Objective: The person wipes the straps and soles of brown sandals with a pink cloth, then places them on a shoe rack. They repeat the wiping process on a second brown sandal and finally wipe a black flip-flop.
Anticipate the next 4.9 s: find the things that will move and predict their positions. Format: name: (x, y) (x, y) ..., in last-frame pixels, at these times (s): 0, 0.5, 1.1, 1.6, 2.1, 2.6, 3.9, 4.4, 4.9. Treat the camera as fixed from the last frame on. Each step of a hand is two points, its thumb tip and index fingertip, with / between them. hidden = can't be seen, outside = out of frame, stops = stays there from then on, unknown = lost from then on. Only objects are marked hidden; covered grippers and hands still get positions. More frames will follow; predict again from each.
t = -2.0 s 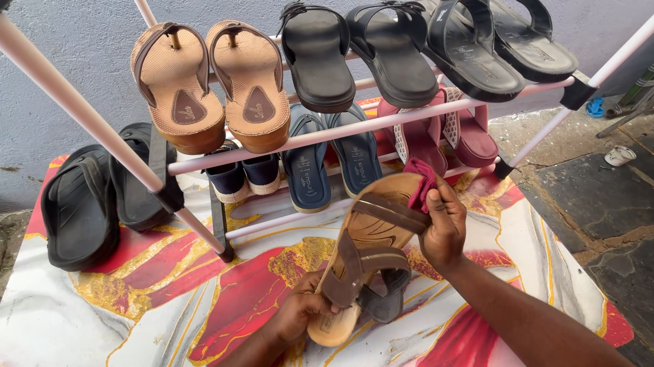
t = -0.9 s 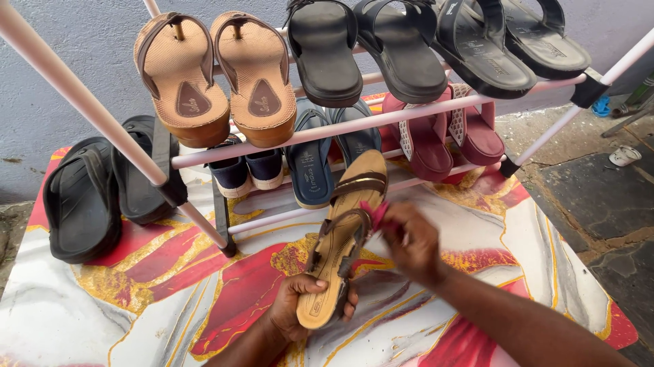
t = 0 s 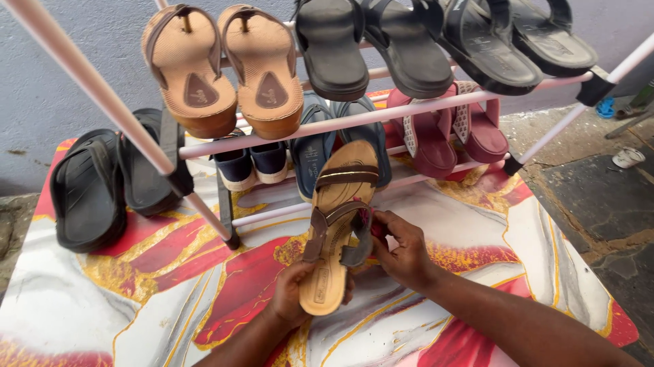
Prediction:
brown strapped sandal: (339, 226) (330, 223) (332, 222) (321, 217) (357, 216) (363, 215) (372, 226) (373, 223) (374, 232)
pink cloth: (372, 222) hidden hidden (354, 246) (352, 256) (351, 262) (335, 283) (333, 274) (420, 174)
left hand: (314, 262)/(345, 262) (313, 259)/(330, 254) (334, 263)/(341, 254) (328, 258)/(330, 247) (350, 276)/(340, 269) (353, 284)/(342, 262) (346, 295)/(333, 247) (341, 292)/(332, 246) (347, 281)/(339, 250)
right hand: (372, 235)/(373, 217) (361, 266)/(359, 260) (362, 267)/(359, 252) (363, 260)/(362, 251) (370, 256)/(367, 248) (363, 269)/(359, 257) (353, 297)/(339, 284) (357, 287)/(338, 274) (427, 176)/(418, 164)

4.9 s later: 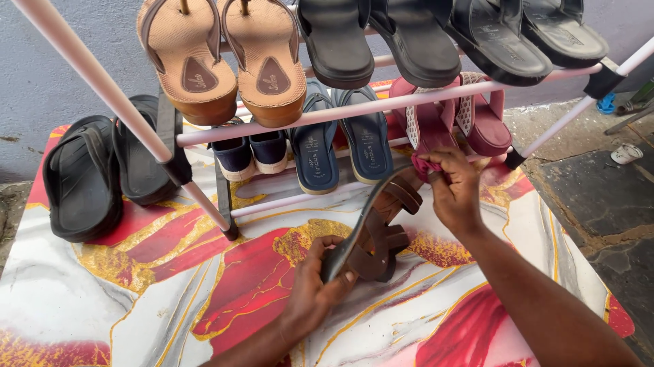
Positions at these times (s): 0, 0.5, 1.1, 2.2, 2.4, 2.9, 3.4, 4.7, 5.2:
brown strapped sandal: (376, 224) (365, 218) (378, 231) (364, 212) (368, 215) (366, 223) (373, 222) (344, 217) (337, 214)
pink cloth: (423, 166) (428, 162) (397, 196) (372, 213) (385, 211) (409, 181) (427, 175) (399, 204) (345, 248)
left hand: (349, 274)/(341, 243) (334, 258)/(336, 240) (355, 277)/(346, 250) (343, 267)/(331, 237) (341, 269)/(332, 240) (343, 267)/(335, 239) (350, 272)/(341, 242) (336, 265)/(339, 231) (325, 249)/(332, 224)
right hand: (431, 168)/(422, 156) (431, 169)/(427, 157) (402, 206)/(393, 193) (374, 236)/(371, 205) (404, 212)/(394, 200) (411, 182)/(407, 175) (412, 176)/(419, 167) (392, 207)/(394, 196) (343, 322)/(339, 279)

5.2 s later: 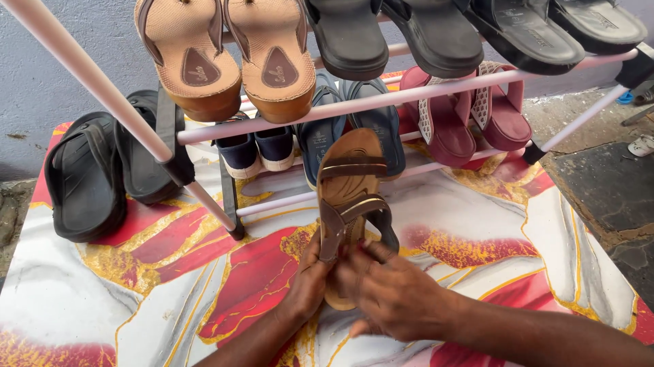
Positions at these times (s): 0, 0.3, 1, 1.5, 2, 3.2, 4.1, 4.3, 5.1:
brown strapped sandal: (350, 212) (362, 226) (353, 210) (357, 207) (350, 208) (391, 233) (386, 233) (381, 237) (376, 238)
pink cloth: (360, 248) hidden hidden hidden hidden (375, 255) (362, 271) (374, 254) (374, 249)
left hand: (338, 248)/(345, 223) (350, 255)/(356, 230) (334, 253)/(347, 230) (339, 258)/(346, 228) (353, 267)/(347, 227) (364, 296)/(335, 220) (363, 294)/(329, 221) stops
right hand: (358, 324)/(353, 280) (365, 309)/(357, 254) (351, 357)/(340, 297) (366, 326)/(342, 294) (363, 323)/(341, 299) (377, 271)/(367, 261) (373, 275)/(369, 273) (377, 260)/(371, 256) (375, 260)/(371, 254)

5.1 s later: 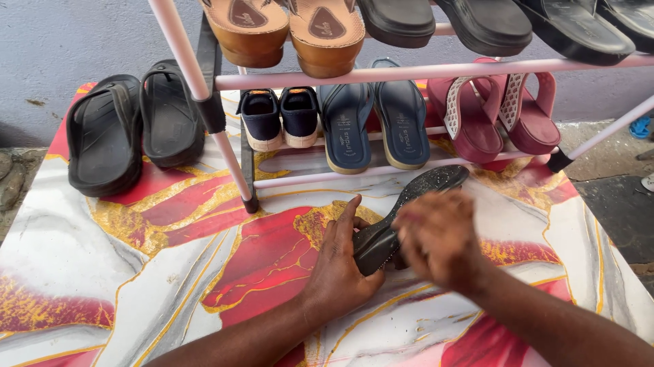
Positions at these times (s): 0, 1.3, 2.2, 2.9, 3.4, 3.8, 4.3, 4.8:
brown strapped sandal: (401, 214) (408, 206) (393, 192) (403, 202) (418, 215) (423, 214) (415, 208) (422, 218)
pink cloth: (401, 220) (479, 148) (423, 192) (352, 293) (362, 297) (376, 287) (396, 232) (422, 202)
left hand: (379, 270)/(352, 197) (365, 242)/(373, 209) (353, 225)/(376, 243) (361, 234)/(377, 228) (380, 256)/(389, 224) (366, 281)/(396, 217) (366, 278)/(386, 211) (365, 282)/(393, 215)
right hand: (401, 232)/(398, 225) (485, 152)/(487, 138) (424, 194)/(434, 186) (376, 310)/(359, 300) (377, 300)/(375, 281) (385, 290)/(382, 268) (403, 253)/(395, 228) (432, 209)/(425, 191)

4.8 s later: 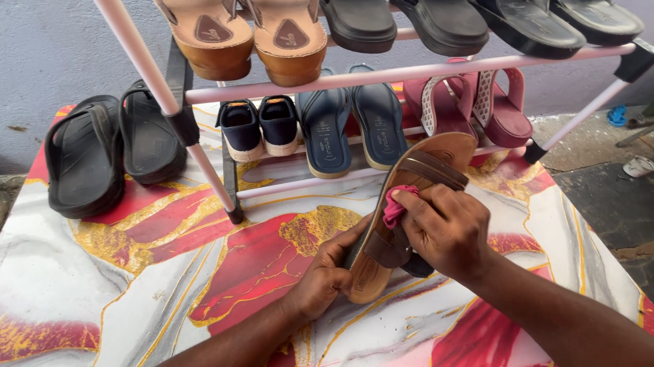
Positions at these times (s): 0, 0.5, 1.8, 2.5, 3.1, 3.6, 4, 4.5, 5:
brown strapped sandal: (401, 219) (387, 199) (372, 189) (382, 195) (383, 196) (398, 207) (399, 212) (391, 202) (395, 205)
pink cloth: (396, 204) (407, 186) (400, 231) (445, 185) (438, 166) (459, 165) (458, 157) hidden hidden
left hand: (348, 286)/(373, 218) (343, 276)/(362, 203) (340, 272)/(337, 189) (346, 271)/(352, 199) (346, 273)/(354, 201) (363, 267)/(373, 209) (363, 264)/(375, 210) (345, 275)/(358, 210) (345, 275)/(360, 213)
right hand: (407, 210)/(398, 193) (420, 188)/(413, 180) (386, 210)/(379, 224) (439, 191)/(443, 181) (432, 167)/(436, 152) (451, 165)/(448, 152) (447, 162)/(455, 152) (427, 166)/(431, 158) (396, 217)/(389, 189)

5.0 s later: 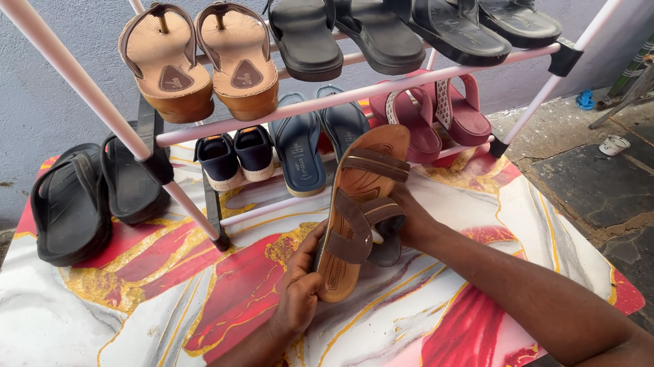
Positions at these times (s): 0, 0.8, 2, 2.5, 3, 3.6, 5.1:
brown strapped sandal: (362, 212) (510, 72) hidden hidden hidden hidden hidden
black flip-flop: (135, 177) (135, 177) (135, 177) (135, 177) (135, 177) (135, 177) (346, 263)
left hand: (321, 284)/(331, 223) (523, 231)/(474, 106) outside (440, 103)/(442, 8) (242, 269)/(242, 237) (122, 256)/(96, 230) (325, 334)/(294, 243)
right hand: (366, 222)/(357, 197) (580, 190)/(553, 152) outside (458, 101)/(472, 52) (260, 290)/(244, 256) (128, 240)/(125, 197) (385, 217)/(375, 199)

